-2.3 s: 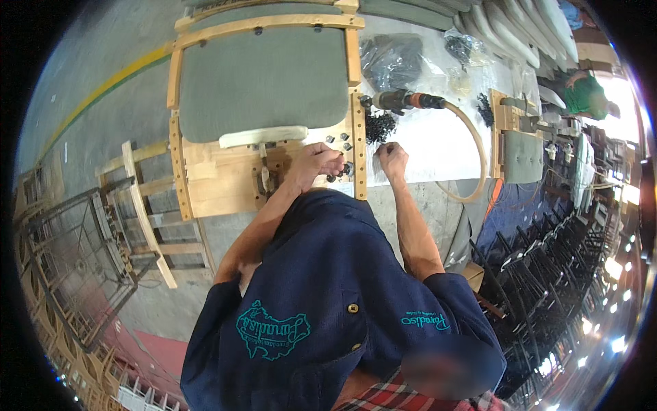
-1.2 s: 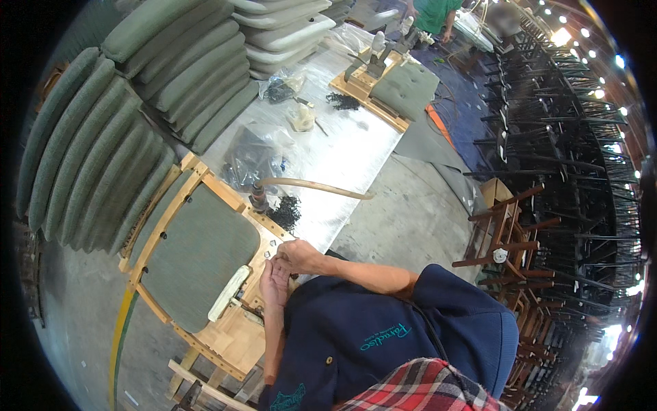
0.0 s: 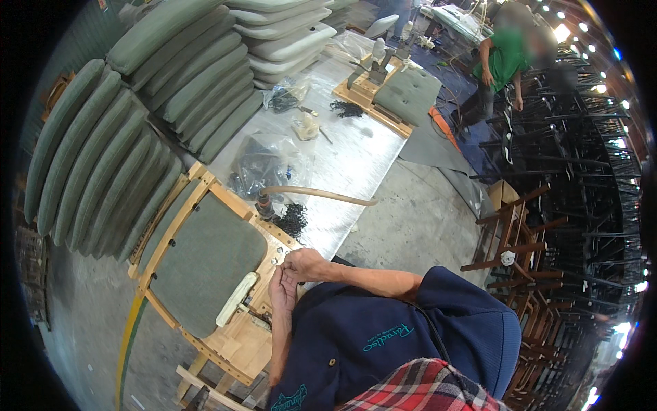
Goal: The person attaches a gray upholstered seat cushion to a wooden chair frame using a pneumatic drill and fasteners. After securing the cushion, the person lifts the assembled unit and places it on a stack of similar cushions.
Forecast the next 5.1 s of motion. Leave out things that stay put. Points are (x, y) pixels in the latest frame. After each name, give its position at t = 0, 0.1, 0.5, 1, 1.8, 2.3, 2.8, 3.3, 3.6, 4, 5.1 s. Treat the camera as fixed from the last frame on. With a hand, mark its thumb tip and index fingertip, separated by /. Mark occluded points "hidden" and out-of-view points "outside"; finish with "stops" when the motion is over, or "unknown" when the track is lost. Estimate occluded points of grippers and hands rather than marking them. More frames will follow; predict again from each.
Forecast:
few small black screws: (284, 270) (283, 271) (284, 273) (285, 272) (284, 280) (293, 291) (285, 296) (274, 313) (270, 313) (259, 309) hidden
left hand: (276, 267)/(287, 261) (276, 268)/(286, 262) (275, 271)/(282, 263) (279, 270)/(283, 264) (276, 275)/(281, 269) (281, 289)/(285, 282) (272, 296)/(278, 290) (264, 311)/(270, 303) (259, 311)/(265, 302) (248, 310)/(248, 299) (253, 304)/(257, 303)
right hand: (289, 272)/(291, 268) (288, 273)/(289, 269) (286, 272)/(288, 266) (287, 271)/(289, 266) (294, 252)/(296, 248) (293, 234)/(294, 232) (290, 237)/(292, 235) (297, 267)/(300, 261) (297, 267)/(300, 261) (282, 251)/(286, 244) (298, 248)/(301, 233)

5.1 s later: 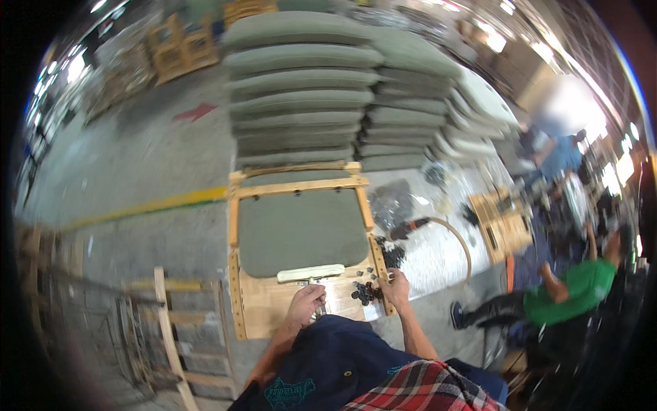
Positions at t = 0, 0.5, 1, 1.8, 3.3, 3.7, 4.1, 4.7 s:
left hand: (319, 288)/(323, 289) (317, 286)/(320, 285) (320, 296)/(319, 291) (307, 288)/(309, 288) stops
right hand: (380, 279)/(389, 271) (401, 227)/(411, 219) (398, 227)/(403, 221) (384, 227)/(392, 223) stops

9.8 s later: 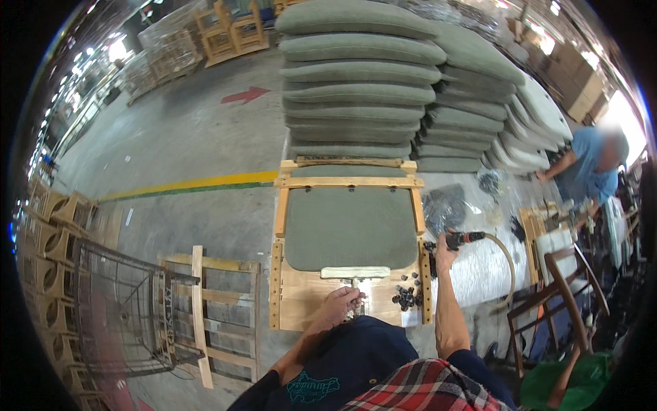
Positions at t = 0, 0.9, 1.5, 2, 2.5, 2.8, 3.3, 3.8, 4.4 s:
pneumatic drill with orange collar: (456, 239) (470, 231) (457, 235) stops

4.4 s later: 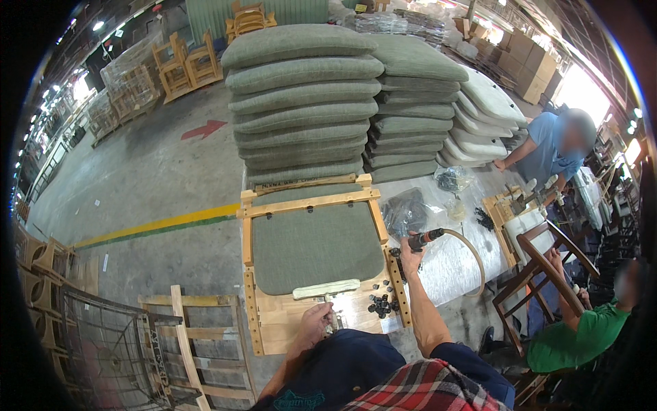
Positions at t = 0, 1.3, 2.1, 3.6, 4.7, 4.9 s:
pneumatic drill with orange collar: (420, 239) hidden (432, 232) (429, 252) (465, 259) (458, 255)
few small black screws: hidden hidden hidden (353, 278) (343, 248) (340, 247)
left hand: (327, 305)/(332, 306) (333, 302)/(339, 305) (327, 304)/(333, 300) (350, 274)/(357, 277) (348, 252)/(343, 245) (336, 251)/(331, 238)
right hand: (403, 239)/(409, 234) (409, 234)/(415, 227) (410, 234)/(415, 227) (414, 245)/(413, 238) (454, 249)/(453, 244) (447, 247)/(445, 241)

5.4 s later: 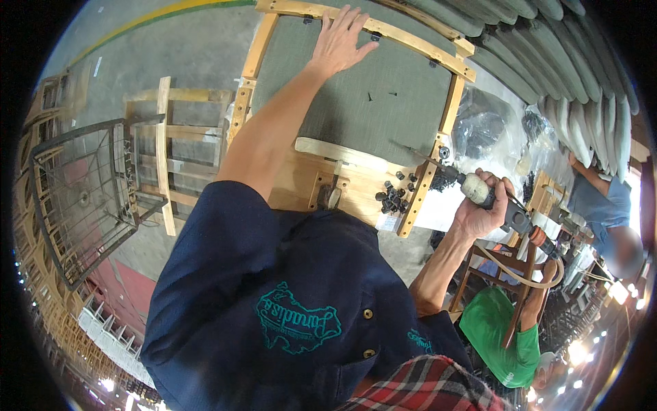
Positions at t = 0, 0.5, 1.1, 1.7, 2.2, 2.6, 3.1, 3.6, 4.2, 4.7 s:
pneumatic drill with orange collar: (507, 210) (484, 97) (470, 59) (453, 13) (453, 26) (453, 32) (473, 46) (466, 43) (454, 35) (442, 15)
left hand: (373, 40)/(364, 14) (375, 41)/(368, 16) (377, 41)/(370, 17) stops
right hand: (501, 187)/(506, 178) (461, 67)/(475, 64) (441, 33)/(453, 31) (410, 1)/outside (409, 13)/(403, 15) (407, 18)/(405, 12) (436, 25)/(448, 18) (431, 22)/(446, 16) (409, 18)/(412, 20) (400, 11)/(389, 12)

